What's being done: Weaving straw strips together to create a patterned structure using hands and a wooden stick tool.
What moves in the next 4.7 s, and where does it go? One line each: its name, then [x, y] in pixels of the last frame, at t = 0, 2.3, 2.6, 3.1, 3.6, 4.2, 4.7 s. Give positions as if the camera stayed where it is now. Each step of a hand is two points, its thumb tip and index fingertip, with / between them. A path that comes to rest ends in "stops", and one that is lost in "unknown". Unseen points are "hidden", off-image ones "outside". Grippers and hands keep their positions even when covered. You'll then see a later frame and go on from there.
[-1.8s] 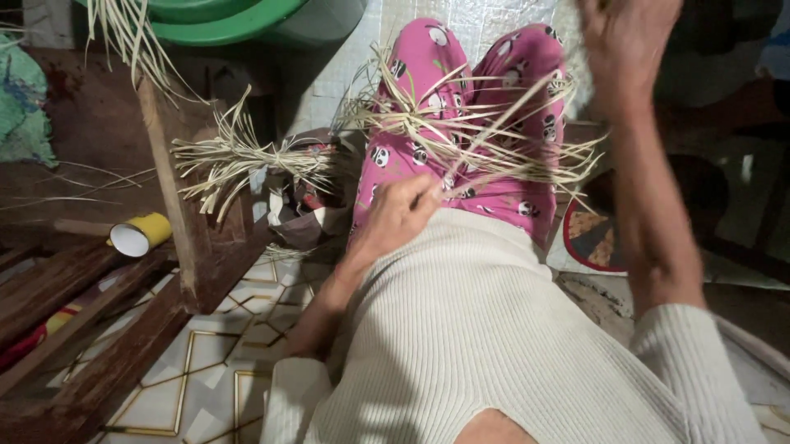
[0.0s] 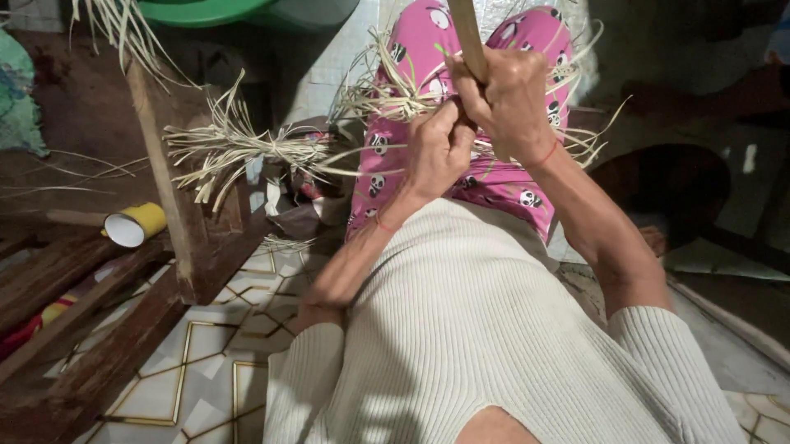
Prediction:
flat wooden stick: [472, 52] [580, 65] [480, 76] [487, 61] [561, 52] [487, 39] [541, 52]
long pale straw strips: [459, 105] [458, 109] [446, 112] [458, 100] [440, 105] [449, 68] [463, 92]
left hand: [464, 122]/[463, 132] [405, 164]/[409, 163] [444, 148]/[440, 156] [464, 127]/[469, 126] [333, 198]/[337, 215] [470, 97]/[474, 95] [417, 165]/[411, 195]
right hand: [456, 59]/[470, 91] [611, 6]/outside [445, 94]/[472, 122] [450, 50]/[461, 84] outside [461, 27]/[487, 72] [529, 11]/[532, 34]

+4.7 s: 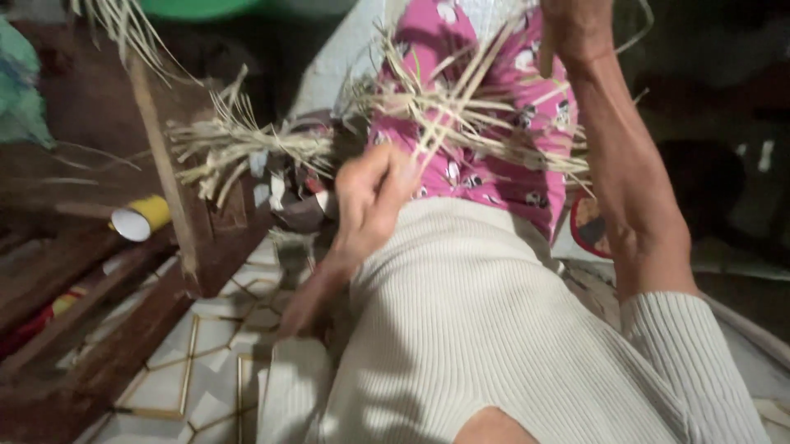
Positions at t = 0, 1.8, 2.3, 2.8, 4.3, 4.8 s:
flat wooden stick: [547, 47] hidden [719, 109] [467, 80] [706, 85] [585, 78]
long pale straw strips: [467, 89] [468, 87] [519, 92] [445, 104] [401, 144] [419, 64]
left hand: [418, 165]/[412, 196] [351, 165]/[338, 186] [253, 193]/[261, 204] [461, 144]/[457, 144] [60, 310]/[82, 314] [404, 140]/[413, 131]

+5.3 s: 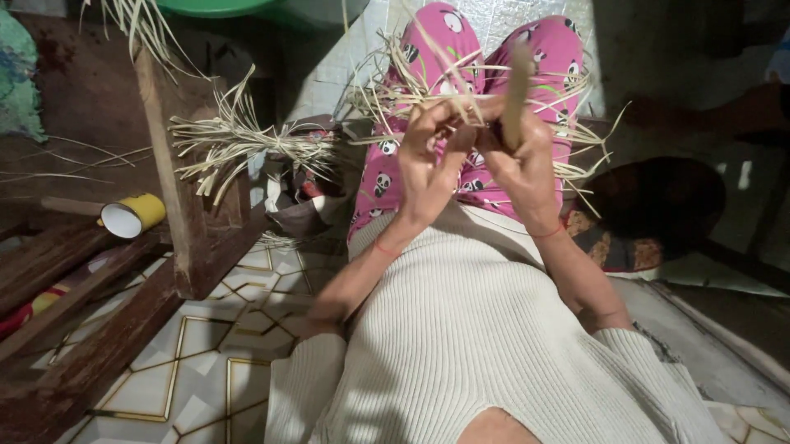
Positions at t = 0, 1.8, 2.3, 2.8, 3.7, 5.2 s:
flat wooden stick: [515, 109] hidden hidden hidden [563, 128] hidden
long pale straw strips: [462, 99] [585, 201] [637, 183] [668, 136] [521, 97] [494, 90]
left hand: [468, 132]/[465, 114] [322, 32]/[329, 24] [302, 49]/[297, 49] [226, 95]/[222, 84] [527, 114]/[529, 118] [452, 139]/[459, 164]
right hand: [475, 133]/[473, 119] [749, 298]/[724, 317] [751, 292]/[739, 278] [773, 251]/[789, 264] [529, 160]/[526, 135] unknown

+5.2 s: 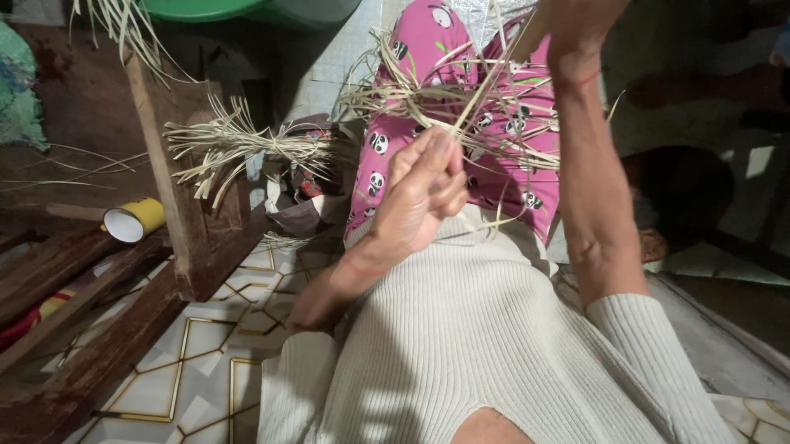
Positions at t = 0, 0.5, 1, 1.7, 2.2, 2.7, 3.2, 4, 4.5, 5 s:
flat wooden stick: hidden hidden [693, 92] [482, 108] [576, 100] [632, 95] [705, 139] hidden hidden [632, 62]
long pale straw strips: [486, 86] [459, 90] [438, 120] [455, 125] [505, 141] [438, 149] [408, 173] [618, 116] hidden hidden
left hand: [445, 137]/[453, 163] [355, 166]/[359, 182] [150, 205]/[160, 228] [457, 159]/[464, 154] [467, 205]/[464, 220] [236, 252]/[278, 253] [114, 227]/[79, 199] [502, 122]/[501, 127] [400, 84]/[406, 101] [444, 111]/[457, 101]

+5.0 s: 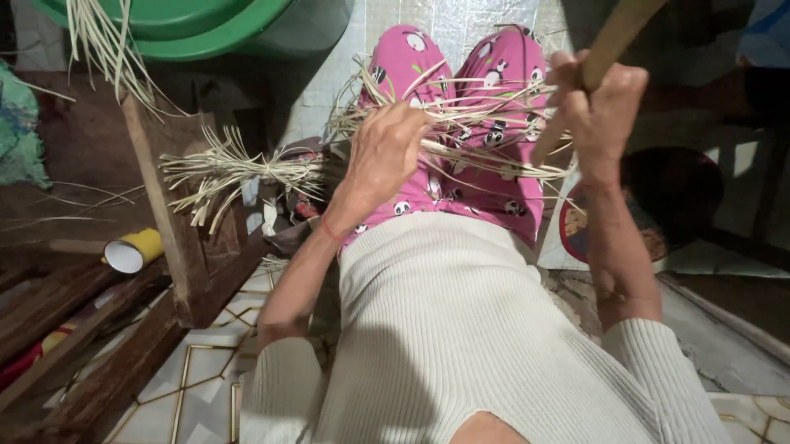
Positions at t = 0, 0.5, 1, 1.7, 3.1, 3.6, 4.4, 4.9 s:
flat wooden stick: [590, 74] [644, 62] [535, 194] [558, 174] hidden [612, 13] outside outside
long pale straw strips: hidden [502, 133] [547, 86] [556, 65] [476, 66] [367, 101] [598, 37] [573, 23]
left hand: [419, 130]/[431, 119] [443, 128]/[454, 140] [477, 146]/[486, 157] [486, 144]/[483, 157] [439, 93]/[424, 128] [201, 208]/[186, 233] [595, 9]/[594, 0] [568, 36]/[552, 55]
right hand: [555, 61]/[558, 69] [634, 23]/[619, 41] [481, 162]/[480, 140] [494, 131]/[480, 128] unknown

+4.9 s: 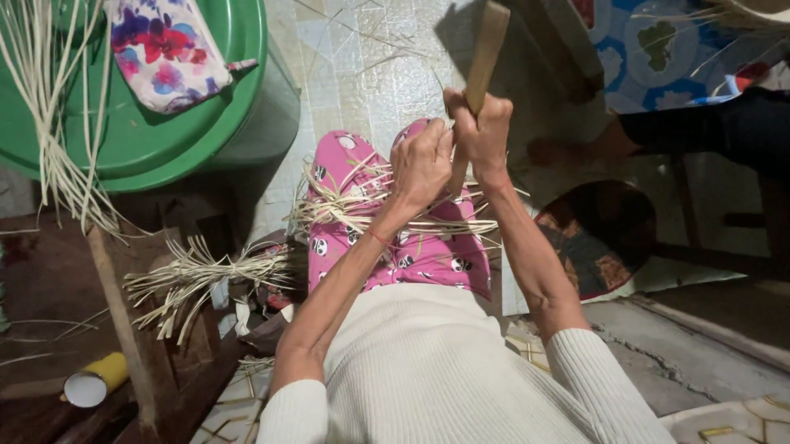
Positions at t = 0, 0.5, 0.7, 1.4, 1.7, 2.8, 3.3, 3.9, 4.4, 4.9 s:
flat wooden stick: [475, 99] [518, 75] [544, 107] [600, 179] [573, 138] [527, 90] [579, 149] [540, 123] [533, 102] [594, 186]
long pale straw strips: [449, 126] [450, 150] [431, 162] [520, 81] [505, 69] [491, 160] [322, 182] [501, 135] [500, 140] [487, 145]
left hand: [449, 135]/[442, 149] [410, 175]/[411, 188] [359, 175]/[364, 193] [384, 23]/[412, 22] [440, 115]/[447, 117] [475, 198]/[460, 224] [178, 254]/[129, 276] [494, 143]/[483, 149] [495, 163]/[479, 175] [399, 95]/[386, 117]
right hand: [451, 96]/[456, 114] [508, 58]/[507, 77] [535, 91]/[541, 107] [591, 169]/[590, 192] [534, 129]/[531, 118] [506, 73]/[508, 101] [570, 146]/[573, 159] [518, 110]/[512, 137] [518, 88]/[513, 115] [592, 172]/[590, 186]

